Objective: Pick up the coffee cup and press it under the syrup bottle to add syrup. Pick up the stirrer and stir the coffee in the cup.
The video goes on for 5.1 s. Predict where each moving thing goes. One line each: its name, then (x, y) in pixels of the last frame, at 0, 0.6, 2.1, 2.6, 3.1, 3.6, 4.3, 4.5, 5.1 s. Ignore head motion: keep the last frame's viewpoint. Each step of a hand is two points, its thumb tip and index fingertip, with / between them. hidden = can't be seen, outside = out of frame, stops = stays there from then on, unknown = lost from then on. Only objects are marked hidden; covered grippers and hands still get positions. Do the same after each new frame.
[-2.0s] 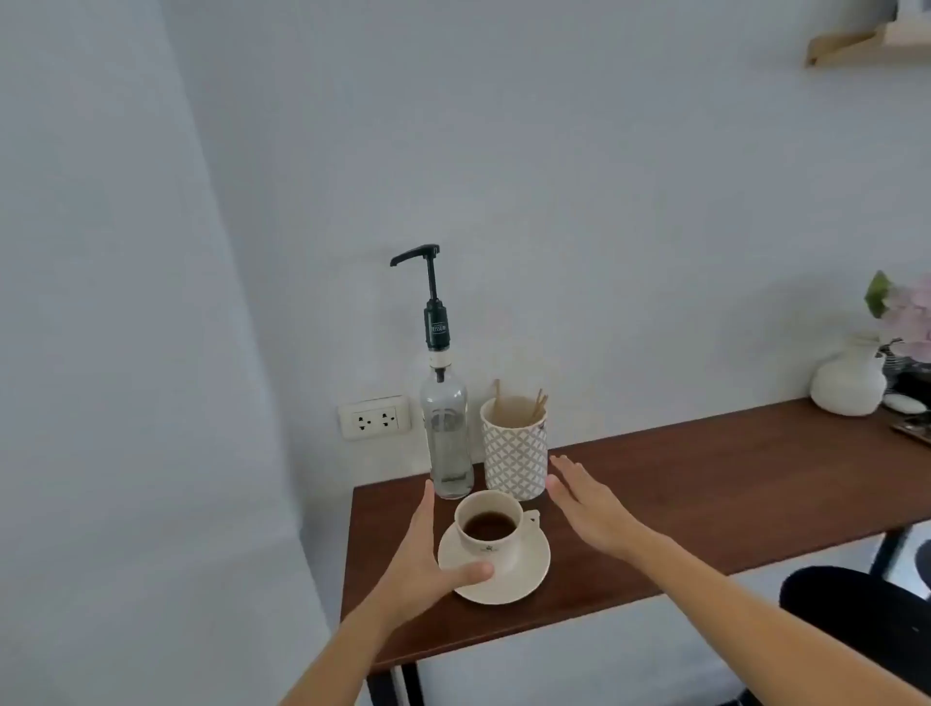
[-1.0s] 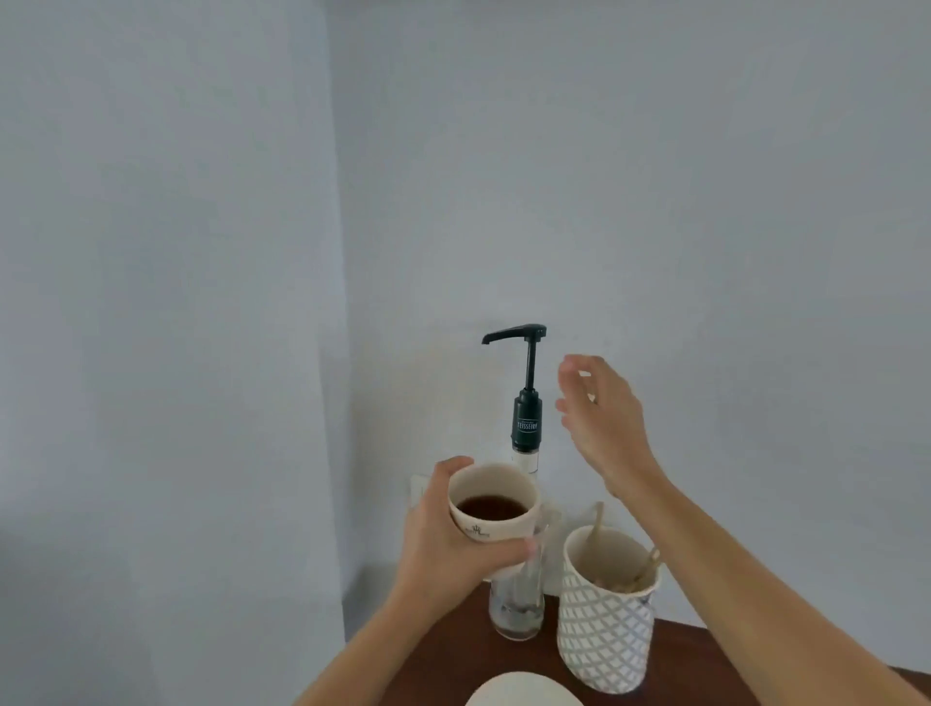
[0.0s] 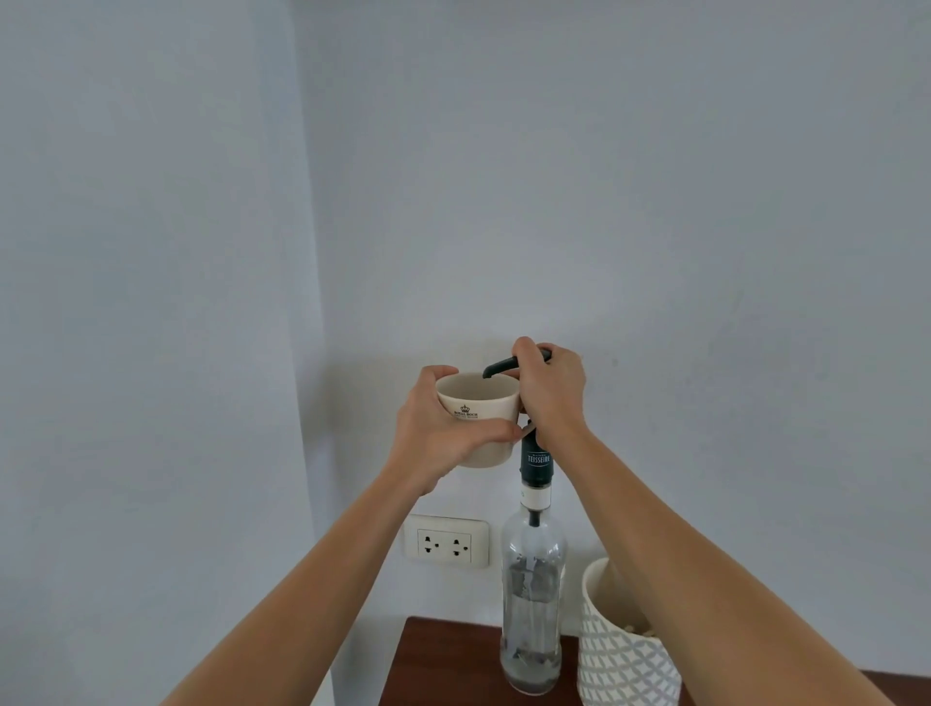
white coffee cup: (479, 415) (475, 416) (484, 421) (479, 421) (481, 422) (482, 426) (489, 490) (517, 581) outside
left hand: (525, 433)/(466, 375) (525, 430)/(465, 376) (534, 436)/(472, 380) (529, 435)/(467, 378) (527, 435)/(469, 379) (528, 440)/(469, 385) (539, 519)/(472, 438) (568, 631)/(497, 527) outside
right hand: (519, 351)/(518, 373) (520, 352)/(520, 371) (521, 353)/(516, 380) (521, 354)/(517, 377) (523, 359)/(527, 380) (523, 368)/(535, 386) (571, 442)/(550, 470) (602, 555)/(551, 565) outside

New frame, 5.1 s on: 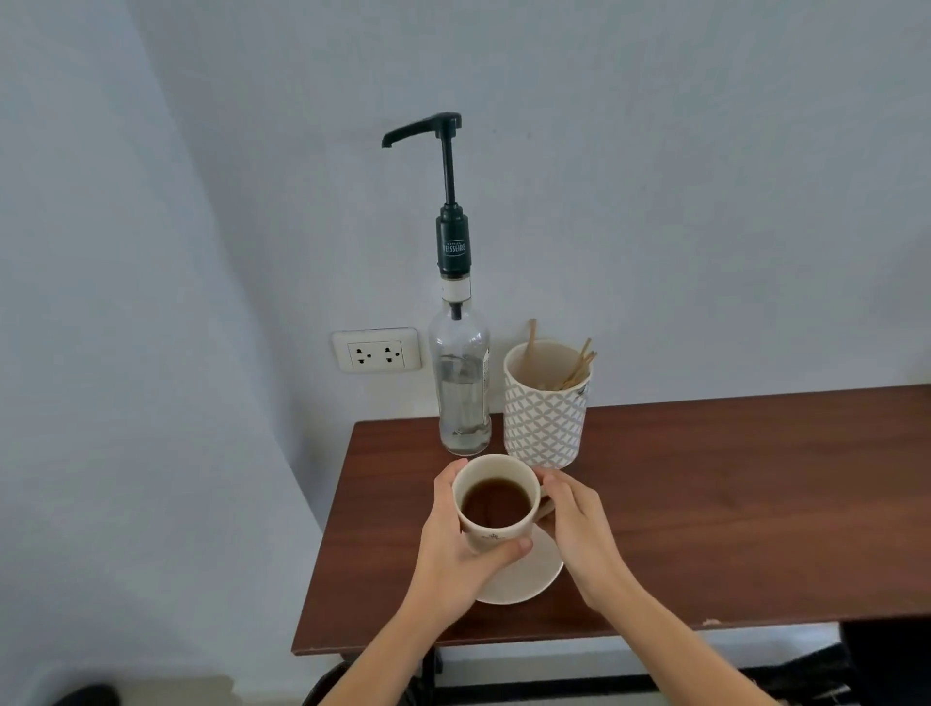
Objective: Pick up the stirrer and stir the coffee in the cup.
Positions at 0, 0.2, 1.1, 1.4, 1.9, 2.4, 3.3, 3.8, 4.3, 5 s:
wooden stirrer: hidden hidden (569, 381) (559, 367) (540, 464) (510, 476) (492, 476) (492, 461) (503, 447) (492, 470)
right hand: (549, 479)/(511, 483) (548, 488)/(510, 486) (565, 377)/(564, 375) (552, 346)/(569, 349) (554, 416)/(561, 426) (505, 436)/(509, 446) (494, 440)/(495, 450) (497, 429)/(494, 436) (504, 419)/(501, 428) (499, 429)/(494, 441)

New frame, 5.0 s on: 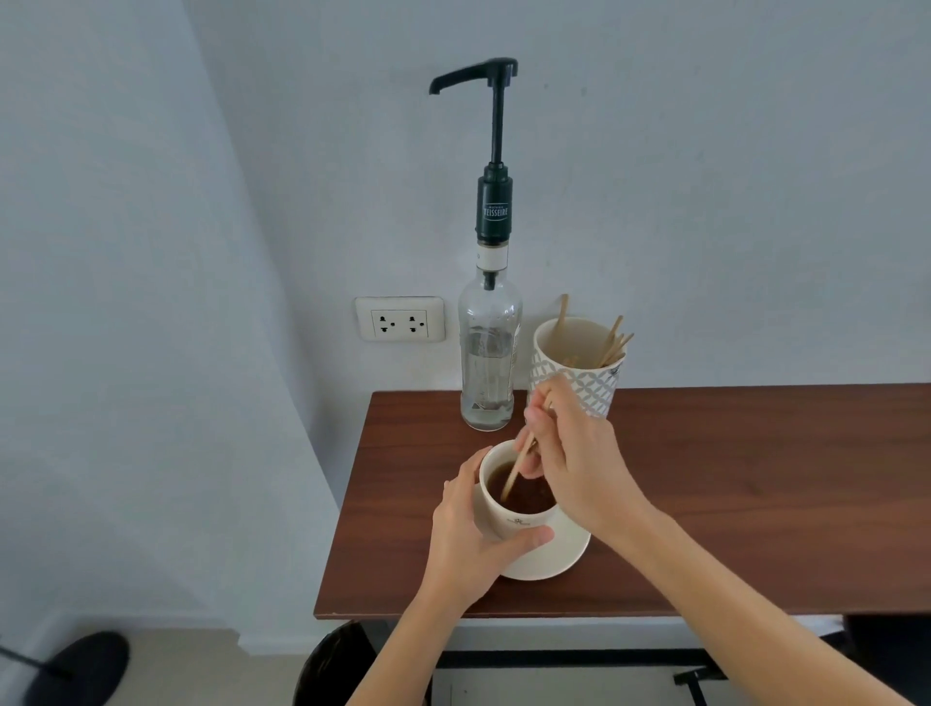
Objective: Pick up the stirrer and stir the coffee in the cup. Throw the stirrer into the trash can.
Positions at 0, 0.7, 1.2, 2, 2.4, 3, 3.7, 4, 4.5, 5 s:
wooden stirrer: (527, 447) (557, 440) (547, 448) (547, 446) (557, 445) (551, 421) (548, 418) (592, 415) (606, 387) (207, 570)
left hand: (559, 532)/(509, 444) (557, 532)/(509, 446) (558, 531)/(506, 445) (556, 531)/(507, 447) (556, 530)/(508, 446) (557, 532)/(508, 446) (555, 533)/(507, 447) (558, 534)/(507, 446) (312, 456)/(290, 433) (197, 471)/(154, 466)
right hand: (536, 405)/(531, 417) (548, 398)/(549, 406) (549, 397)/(543, 406) (554, 397)/(547, 409) (562, 393)/(557, 405) (556, 389)/(548, 397) (553, 392)/(545, 395) (620, 387)/(610, 389) (673, 336)/(679, 355) (229, 558)/(225, 561)

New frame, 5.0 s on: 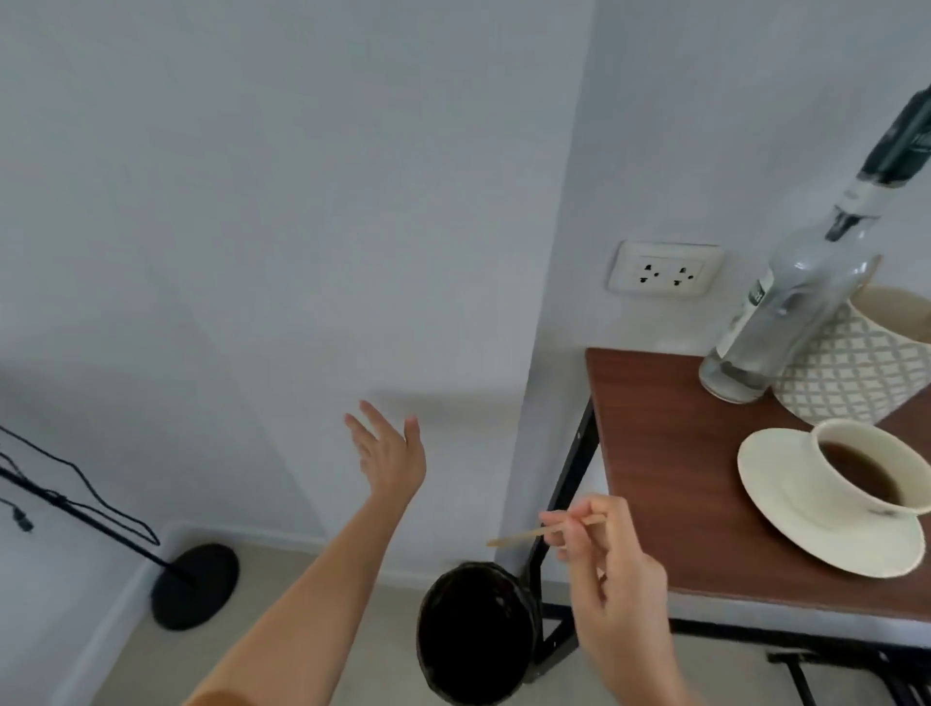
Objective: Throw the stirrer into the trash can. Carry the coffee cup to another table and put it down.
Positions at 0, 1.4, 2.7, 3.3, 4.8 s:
white coffee cup: (855, 475) (855, 475) (788, 523) hidden hidden
white saucer: (829, 502) (829, 502) (775, 556) hidden hidden
left hand: (407, 416)/(358, 405) (769, 503)/(725, 448) (740, 599)/(703, 579) unknown
right hand: (575, 520)/(566, 523) outside (863, 572)/(846, 556) unknown

